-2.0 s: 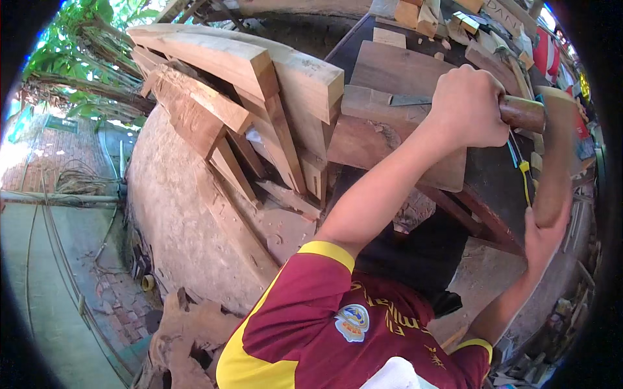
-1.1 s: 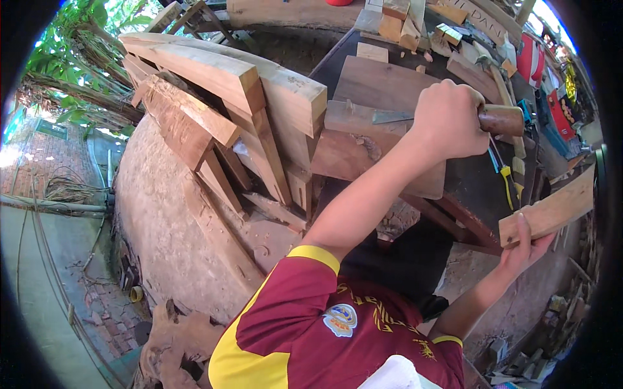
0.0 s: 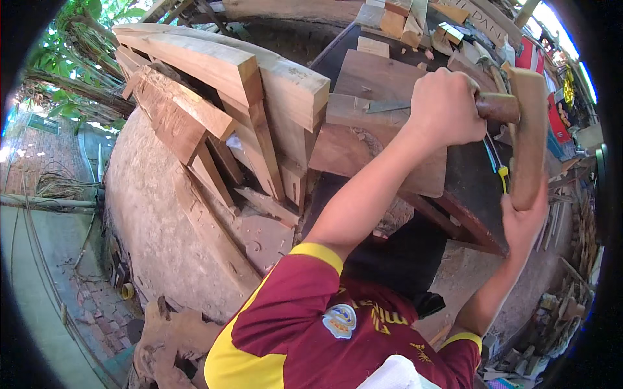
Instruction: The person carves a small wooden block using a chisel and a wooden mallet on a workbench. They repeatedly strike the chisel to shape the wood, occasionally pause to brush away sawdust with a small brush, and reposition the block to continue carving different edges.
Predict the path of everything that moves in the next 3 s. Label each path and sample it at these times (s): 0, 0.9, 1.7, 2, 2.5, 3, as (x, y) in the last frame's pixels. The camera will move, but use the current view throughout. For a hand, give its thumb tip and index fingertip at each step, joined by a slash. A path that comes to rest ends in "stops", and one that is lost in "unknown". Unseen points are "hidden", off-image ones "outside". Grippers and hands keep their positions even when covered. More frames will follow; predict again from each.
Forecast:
chisel with wooden handle: (444, 106) (436, 103) (378, 164) (325, 125) (334, 129) (359, 48)
long wooden block mallet: (529, 138) (506, 151) (505, 219) (504, 216) (500, 220) (498, 220)
left hand: (471, 116)/(462, 109) (462, 113)/(458, 100) (403, 172)/(401, 161) (358, 121)/(351, 109) (360, 124)/(355, 115) (380, 8)/(361, 33)
right hand: (513, 189)/(546, 168) (486, 199)/(518, 178) (466, 231)/(498, 226) (460, 232)/(493, 226) (454, 235)/(487, 228) (452, 235)/(489, 228)

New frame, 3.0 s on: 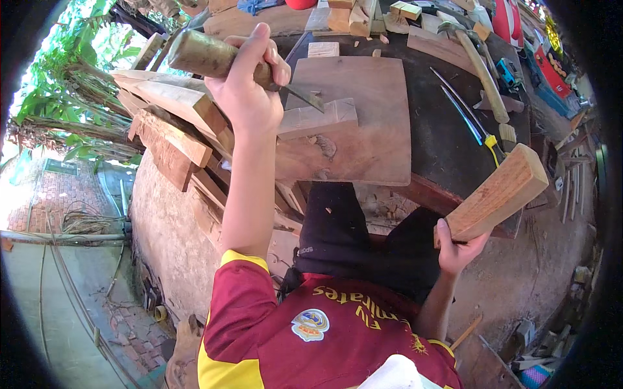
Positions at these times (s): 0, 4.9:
chisel with wooden handle: (251, 72) (368, 36)
long wooden block mallet: (494, 196) (512, 124)
left hand: (257, 29)/(249, 58) (396, 27)/(393, 32)
right hand: (444, 222)/(486, 207) (519, 94)/(542, 62)

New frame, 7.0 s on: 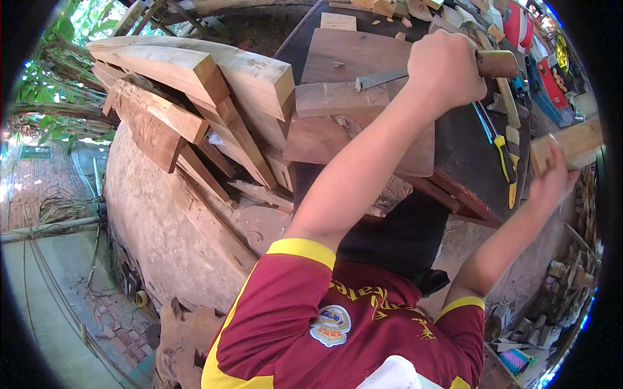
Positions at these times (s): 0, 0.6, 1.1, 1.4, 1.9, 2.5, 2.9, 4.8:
chisel with wooden handle: (438, 69) (411, 61) (428, 107) (441, 140) (405, 214) (375, 164) (251, 82) (327, 41)
long wooden block mallet: (567, 146) (495, 111) (526, 177) (508, 194) (505, 194) (506, 193) (507, 193) hidden
left hand: (470, 76)/(461, 63) (447, 68)/(439, 59) (452, 127)/(452, 116) (465, 164)/(466, 152) (424, 229)/(438, 212) (407, 163)/(399, 148) (219, 32)/(229, 63) (354, 7)/(341, 22)
right hand: (538, 142)/(556, 137) (496, 154)/(517, 119) (493, 195)/(515, 174) (474, 212)/(500, 188) (476, 207)/(495, 186) (475, 208)/(495, 186) (480, 206)/(497, 184) unknown

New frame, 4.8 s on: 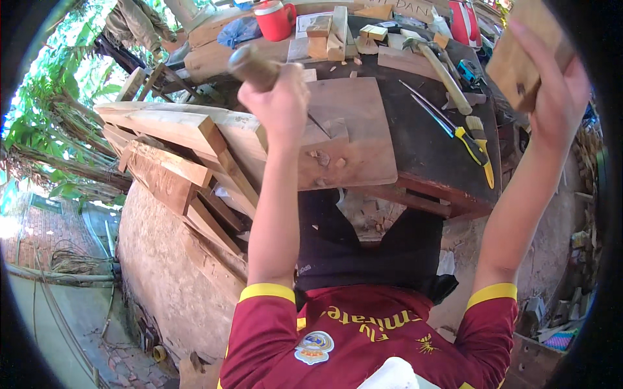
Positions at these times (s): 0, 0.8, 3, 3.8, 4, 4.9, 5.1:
chisel with wooden handle: (282, 93) (263, 113) (284, 93) (274, 114) (286, 101) (324, 64) (334, 63)
long wooden block mallet: (526, 53) (540, 118) hidden (457, 64) (444, 53) (475, 93) (461, 110)
left hand: (295, 64)/(288, 78) (258, 85)/(248, 101) (294, 62)/(289, 79) (269, 85)/(262, 103) (289, 73)/(281, 95) (335, 44)/(334, 50) (354, 38)/(350, 45)

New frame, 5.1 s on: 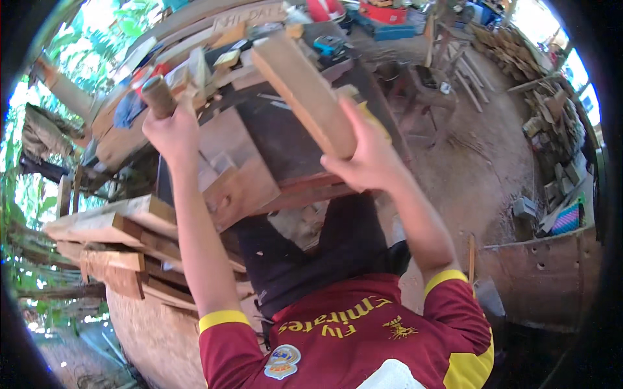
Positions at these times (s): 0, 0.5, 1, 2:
chisel with wooden handle: (177, 123) (163, 140) (178, 144) (183, 225)
long wooden block mallet: (305, 95) (331, 119) (343, 119) (315, 139)
left hand: (183, 91)/(183, 98) (163, 108)/(158, 118) (182, 118)/(177, 129) (205, 202)/(193, 190)
right hand: (328, 158)/(340, 95) (345, 173)/(350, 121) (352, 173)/(361, 120) (330, 182)/(336, 130)

